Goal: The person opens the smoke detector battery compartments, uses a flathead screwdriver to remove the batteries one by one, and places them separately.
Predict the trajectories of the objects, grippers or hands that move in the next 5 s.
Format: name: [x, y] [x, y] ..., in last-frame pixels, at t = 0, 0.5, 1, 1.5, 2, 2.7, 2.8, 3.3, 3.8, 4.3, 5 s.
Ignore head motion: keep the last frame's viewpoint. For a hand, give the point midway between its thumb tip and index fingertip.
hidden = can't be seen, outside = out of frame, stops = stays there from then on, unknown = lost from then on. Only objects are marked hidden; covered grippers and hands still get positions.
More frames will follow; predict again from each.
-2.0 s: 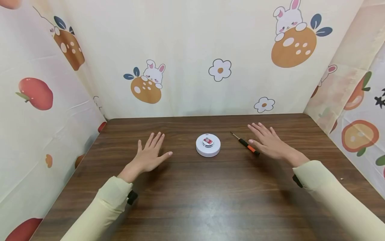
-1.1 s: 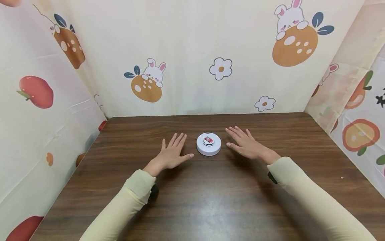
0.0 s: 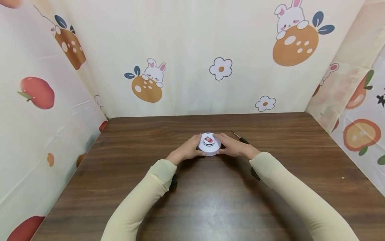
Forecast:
round white smoke detector: [209, 144] [209, 144] [209, 141] [209, 138] [209, 137] [210, 135] [210, 136] [211, 139] [211, 143] stops
left hand: [204, 144] [204, 143] [204, 142] [201, 138] [200, 137] [200, 135] [200, 135] [200, 138] [201, 143] [206, 142] [205, 145]
right hand: [215, 144] [215, 143] [216, 139] [216, 137] [218, 138] [220, 132] [220, 132] [220, 135] [220, 139] stops

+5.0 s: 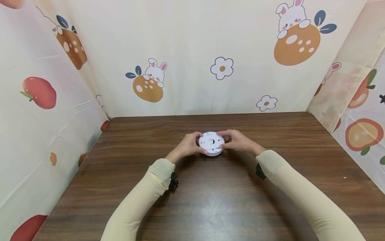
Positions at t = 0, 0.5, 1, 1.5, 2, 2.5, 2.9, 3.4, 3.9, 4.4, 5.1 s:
white mounting plate: [211, 141] [213, 143] [213, 142] [224, 129] [240, 124] [246, 129] [245, 130] [243, 129] stops
black and orange screwdriver: [249, 144] [249, 144] [249, 144] [249, 144] [249, 144] [249, 144] [249, 144] [249, 144] [249, 142] [244, 137] [234, 136]
blue and yellow battery: hidden hidden hidden [219, 142] [218, 142] [218, 142] [218, 142] [218, 141] [219, 139] [212, 139] [212, 139]
right hand: [219, 141] [219, 142] [221, 135] [233, 124] [250, 121] [257, 125] [257, 129] [255, 129] [245, 135] [242, 138] [236, 140]

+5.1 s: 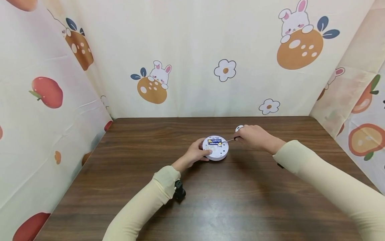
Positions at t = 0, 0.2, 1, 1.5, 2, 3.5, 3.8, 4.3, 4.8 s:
black and orange screwdriver: [237, 138] [237, 137] [239, 140] [240, 142] [240, 143] [245, 142] [244, 142] [241, 142] [236, 142]
blue and yellow battery: [215, 141] [214, 140] [214, 140] [214, 140] [214, 140] [217, 143] [219, 146] [215, 150] [215, 151]
left hand: [210, 146] [211, 146] [211, 145] [211, 146] [210, 145] [206, 143] [202, 142] [205, 145] [205, 144]

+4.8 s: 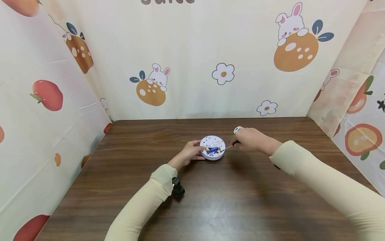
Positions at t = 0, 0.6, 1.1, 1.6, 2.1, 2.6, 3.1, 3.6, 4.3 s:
black and orange screwdriver: [235, 143] [237, 148] [238, 153] [238, 154] [237, 154] [243, 144] [245, 140] [244, 143] [243, 143]
right hand: [237, 148] [236, 151] [235, 155] [234, 155] [235, 154] [240, 145] [243, 142] [244, 144] [242, 141]

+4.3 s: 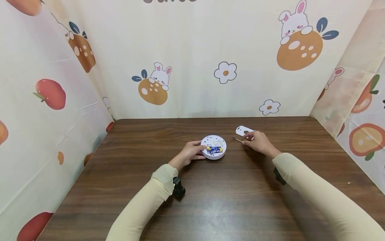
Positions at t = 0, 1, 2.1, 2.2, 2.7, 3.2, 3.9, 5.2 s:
blue and yellow battery: [216, 151] [215, 151] [220, 130] stops
blue and yellow battery: [212, 148] [211, 148] [212, 148] [212, 148] [212, 149] [212, 149] [212, 148] [220, 126]
right hand: [244, 141] [217, 152] [223, 130] [223, 130] [225, 129] [224, 129] [214, 142] [221, 128]

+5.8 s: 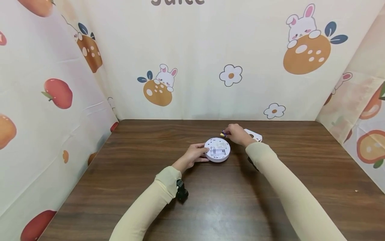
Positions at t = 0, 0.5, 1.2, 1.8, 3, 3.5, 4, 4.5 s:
white mounting plate: [254, 135] [254, 135] [254, 135] hidden [250, 134] [238, 136] [221, 147] [217, 148]
right hand: [225, 135] [225, 136] [226, 144] [237, 137] [249, 136] [235, 139] [218, 149] [214, 151]

